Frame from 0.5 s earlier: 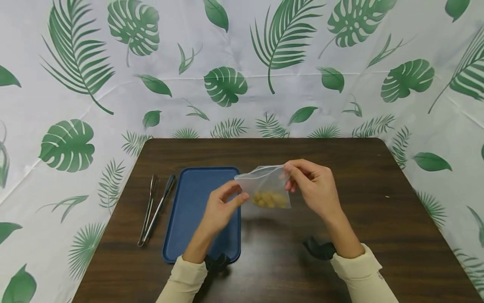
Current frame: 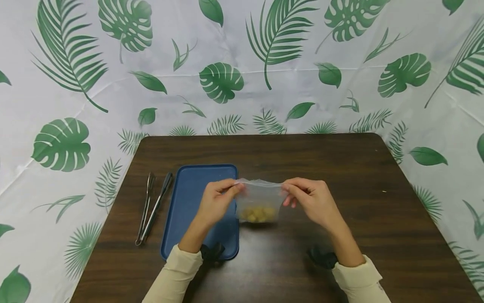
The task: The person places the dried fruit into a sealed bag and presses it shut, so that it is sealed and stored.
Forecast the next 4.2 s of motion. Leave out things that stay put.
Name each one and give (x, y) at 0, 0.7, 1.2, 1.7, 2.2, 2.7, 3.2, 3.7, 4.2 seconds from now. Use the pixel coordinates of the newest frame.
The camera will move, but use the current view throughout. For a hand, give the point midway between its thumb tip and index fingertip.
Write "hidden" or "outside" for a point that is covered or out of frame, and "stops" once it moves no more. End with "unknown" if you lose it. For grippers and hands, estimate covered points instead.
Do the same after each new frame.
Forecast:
clear zip bag of dried fruit: (259, 202) (263, 207) (264, 210) (260, 211) (259, 212) (260, 210) (262, 209) (263, 210) (271, 217)
left hand: (248, 188) (252, 190) (256, 196) (259, 198) (263, 200) (261, 200) (257, 199) (250, 198) (256, 201)
right hand: (285, 186) (286, 198) (281, 200) (270, 201) (264, 201) (269, 201) (278, 201) (287, 202) (299, 206)

